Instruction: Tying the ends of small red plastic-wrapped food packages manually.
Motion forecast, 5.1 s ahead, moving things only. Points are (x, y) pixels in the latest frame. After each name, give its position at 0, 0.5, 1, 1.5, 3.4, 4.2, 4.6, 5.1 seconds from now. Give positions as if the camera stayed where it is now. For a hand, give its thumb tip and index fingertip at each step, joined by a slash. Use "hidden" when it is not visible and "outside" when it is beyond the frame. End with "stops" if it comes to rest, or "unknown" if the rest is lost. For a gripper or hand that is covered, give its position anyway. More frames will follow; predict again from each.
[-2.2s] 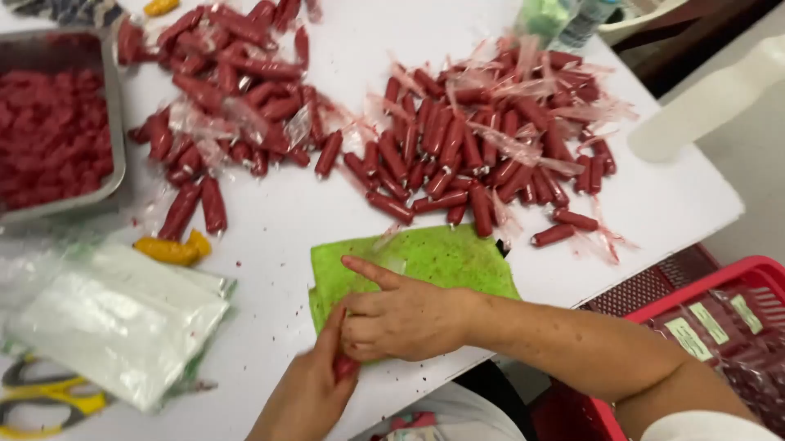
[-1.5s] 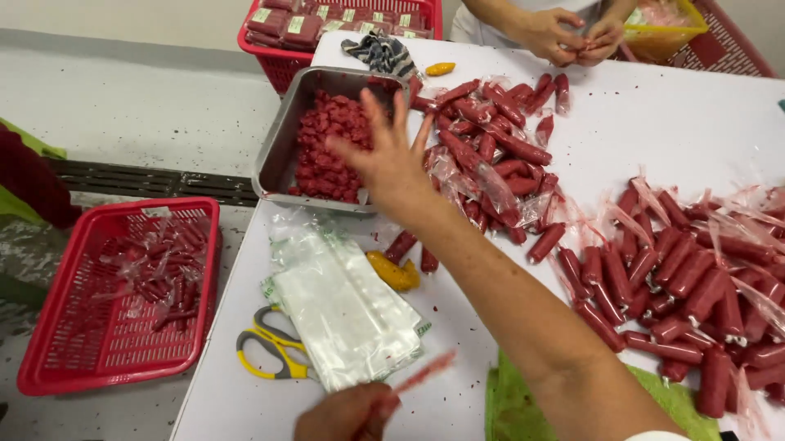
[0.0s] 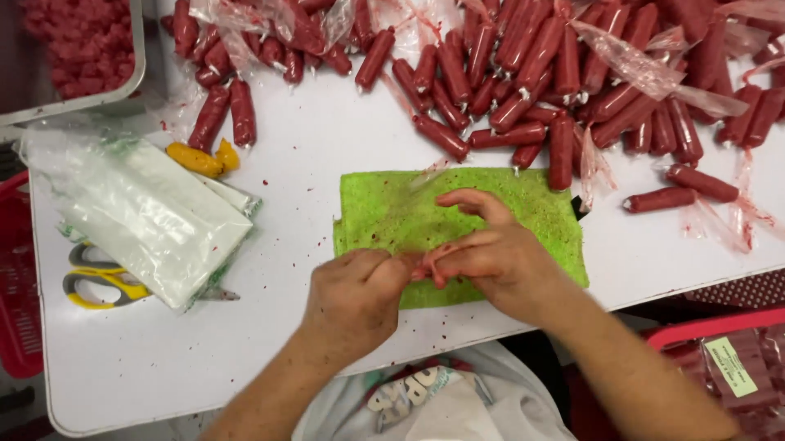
red plastic-wrapped sausage: (415, 266) (437, 277) (459, 188) (468, 173) stops
red plastic-wrapped sausage: (243, 113) (243, 113) (251, 98) (375, 237) (241, 331) (301, 343) (428, 308) (407, 258)
left hand: (410, 266)/(412, 276) (450, 301)/(418, 257) (303, 98)/(300, 88) (370, 260)/(366, 230) (234, 323)/(246, 318) (264, 340)/(286, 316) (411, 376)/(410, 387) (442, 311)/(436, 328)
right hand: (448, 279)/(435, 280) (426, 264)/(428, 248) (457, 174)/(448, 157) (403, 184)/(372, 168) outside (389, 285)/(391, 291) (445, 359)/(437, 361) (443, 279)/(444, 276)

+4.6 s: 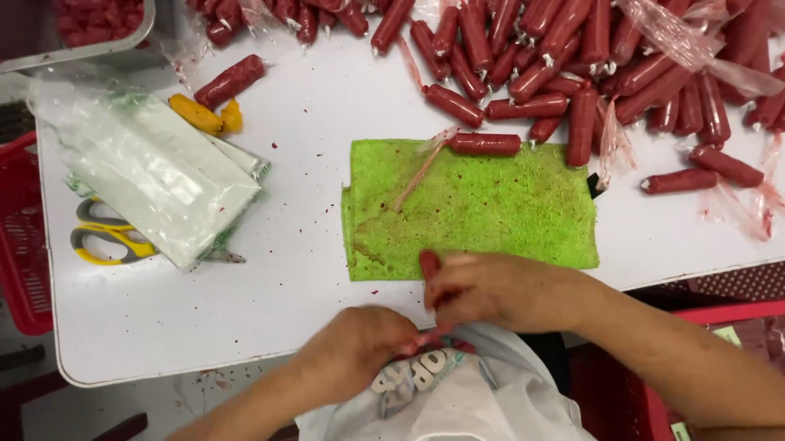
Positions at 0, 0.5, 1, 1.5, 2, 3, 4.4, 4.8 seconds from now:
red plastic-wrapped sausage: (430, 272) (412, 219) (432, 242) (479, 216) (466, 71) stops
red plastic-wrapped sausage: (229, 81) (229, 81) (229, 81) (229, 81) (233, 75) (403, 288) (424, 233) (434, 212)
left hand: (410, 338)/(408, 349) (445, 273)/(438, 290) (463, 284)/(431, 234) (471, 202)/(486, 197) (254, 87)/(245, 62) (402, 277)/(418, 291) (425, 231)/(426, 211) (460, 223)/(430, 190)
right hand: (445, 321)/(437, 323) (448, 240)/(449, 237) (450, 245)/(433, 251) (471, 209)/(484, 196) (474, 77)/(484, 24) (451, 267)/(452, 275) (436, 228)/(428, 238) (437, 214)/(452, 197)

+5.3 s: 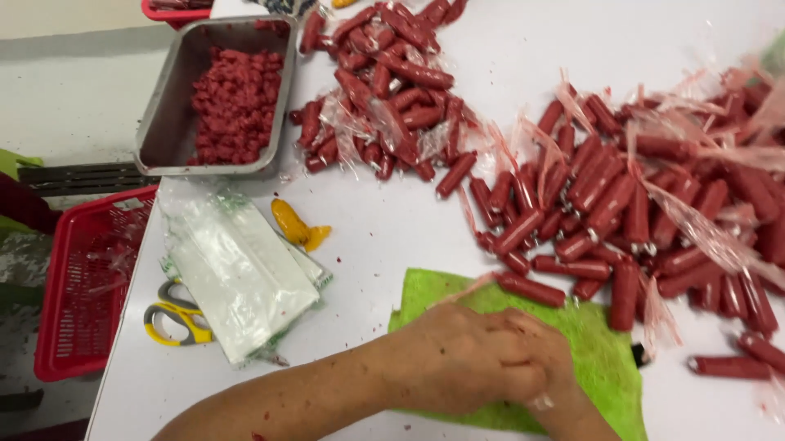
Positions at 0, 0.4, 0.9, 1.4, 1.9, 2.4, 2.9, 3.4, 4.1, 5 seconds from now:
red plastic-wrapped sausage: (515, 262) (538, 173) hidden hidden hidden hidden hidden hidden hidden hidden
red plastic-wrapped sausage: hidden (374, 101) (482, 277) (432, 427) outside (442, 371) (475, 395) (492, 384) (567, 263) (567, 263)
red plastic-wrapped sausage: hidden hidden hidden (414, 214) (414, 214) (414, 214) (414, 214) (414, 214) (425, 187) outside
left hand: (514, 376)/(536, 383) (378, 129)/(423, 99) (474, 187)/(480, 184) (436, 413)/(436, 396) outside (480, 397)/(485, 411) (478, 406)/(474, 370) (502, 365)/(515, 365) (454, 199)/(459, 186) outside
right hand: (493, 346)/(484, 336) (532, 217)/(528, 194) (474, 220)/(458, 220) (490, 415)/(477, 413) outside (490, 385)/(486, 389) (484, 392)/(470, 402) (488, 369)/(507, 348) (598, 237)/(616, 200) outside

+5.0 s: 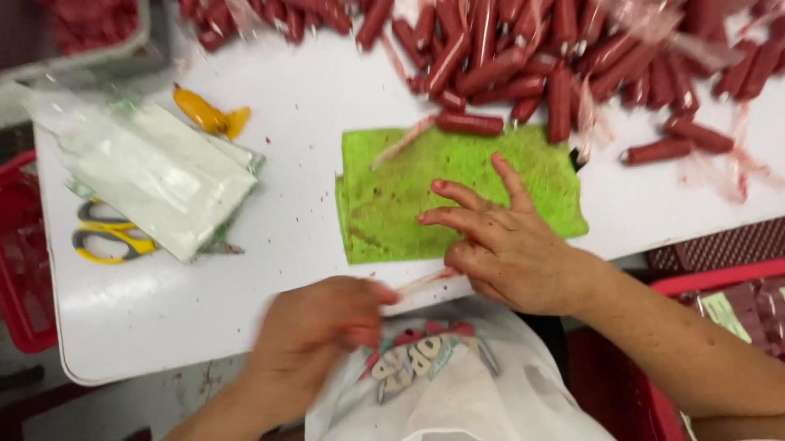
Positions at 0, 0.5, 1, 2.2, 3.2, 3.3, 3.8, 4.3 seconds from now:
red plastic-wrapped sausage: (365, 328) (438, 310) (411, 200) (446, 197) (436, 108) stops
red plastic-wrapped sausage: hidden hidden hidden hidden (400, 202) (420, 238) (421, 268) (419, 210)
left hand: (345, 308)/(357, 306) (421, 347)/(428, 359) (443, 228)/(448, 243) (387, 121)/(393, 119) (396, 177)/(409, 205) (428, 225)/(423, 243) (408, 337)/(409, 346) (431, 256)/(449, 257)
right hand: (457, 259)/(462, 266) (459, 344)/(451, 357) (438, 224)/(436, 229) (429, 166)/(421, 175) (423, 222)/(409, 230) (433, 247)/(415, 251) (439, 323)/(412, 319) (447, 231)/(442, 235)

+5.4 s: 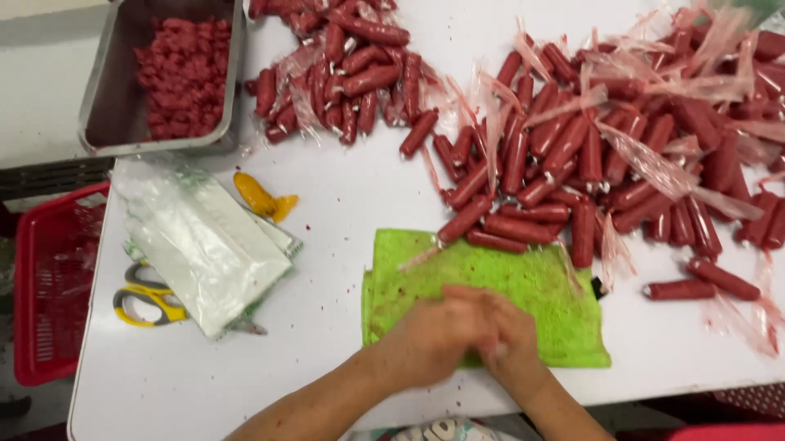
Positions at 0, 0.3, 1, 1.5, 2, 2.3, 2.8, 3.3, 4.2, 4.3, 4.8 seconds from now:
red plastic-wrapped sausage: (481, 343) (509, 247) (415, 211) stops
red plastic-wrapped sausage: hidden hidden (409, 191) (395, 330) (422, 338) (371, 354) (256, 347) (209, 347) (445, 354) (458, 353) (483, 322)
left hand: (473, 333)/(486, 346) (423, 148)/(433, 150) (404, 215)/(405, 203) (422, 300)/(438, 311) (424, 338)/(437, 336) (410, 394)/(404, 282) (300, 378)/(292, 281) (215, 333)/(226, 328) (431, 433)/outside (442, 433)/outside (509, 365)/(512, 378)
right hand: (468, 332)/(454, 307) (509, 224)/(498, 230) (482, 249)/(459, 180) (462, 338)/(432, 348) (481, 333)/(443, 293) (388, 341)/(386, 347) (253, 361)/(265, 353) (169, 111)/(74, 90) (438, 413)/(433, 404) (462, 417)/(448, 409) (521, 345)/(518, 342)

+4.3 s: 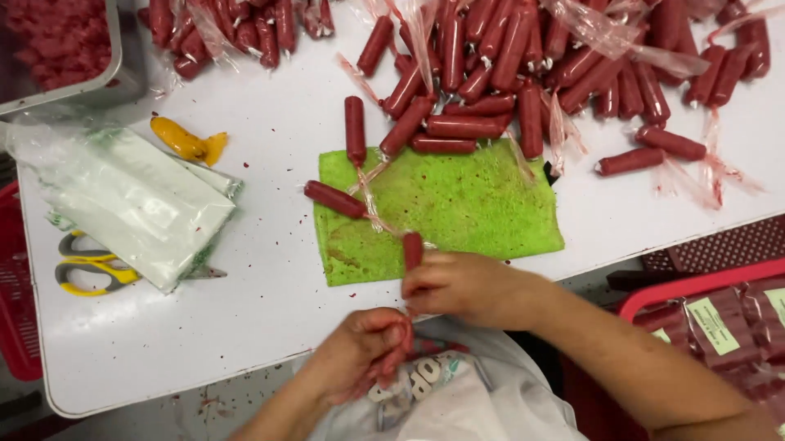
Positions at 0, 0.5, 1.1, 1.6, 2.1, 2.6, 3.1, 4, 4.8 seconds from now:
red plastic-wrapped sausage: (355, 130) (355, 130) (355, 130) (355, 130) (355, 130) (357, 80) hidden hidden hidden
red plastic-wrapped sausage: (412, 257) (426, 219) (441, 238) (448, 253) hidden hidden hidden hidden hidden
red plastic-wrapped sausage: (335, 200) (335, 200) (335, 200) (335, 200) (329, 202) (331, 70) hidden hidden hidden
red plastic-wrapped sausage: hidden hidden hidden hidden hidden hidden hidden (383, 221) (282, 306)
left hand: (407, 331)/(405, 343) (457, 256)/(462, 268) (455, 252)/(436, 238) (431, 227)/(443, 229) (340, 204)/(348, 194) (365, 83)/(359, 45) outside (386, 236)/(383, 212) (310, 309)/(326, 278)
right hand: (421, 312)/(408, 308) (463, 233)/(461, 231) (446, 238)/(438, 222) (441, 240)/(425, 238) (454, 11)/outside (455, 151)/(447, 103) (466, 138)/(458, 114) (404, 154)/(395, 137) (309, 260)/(326, 247)

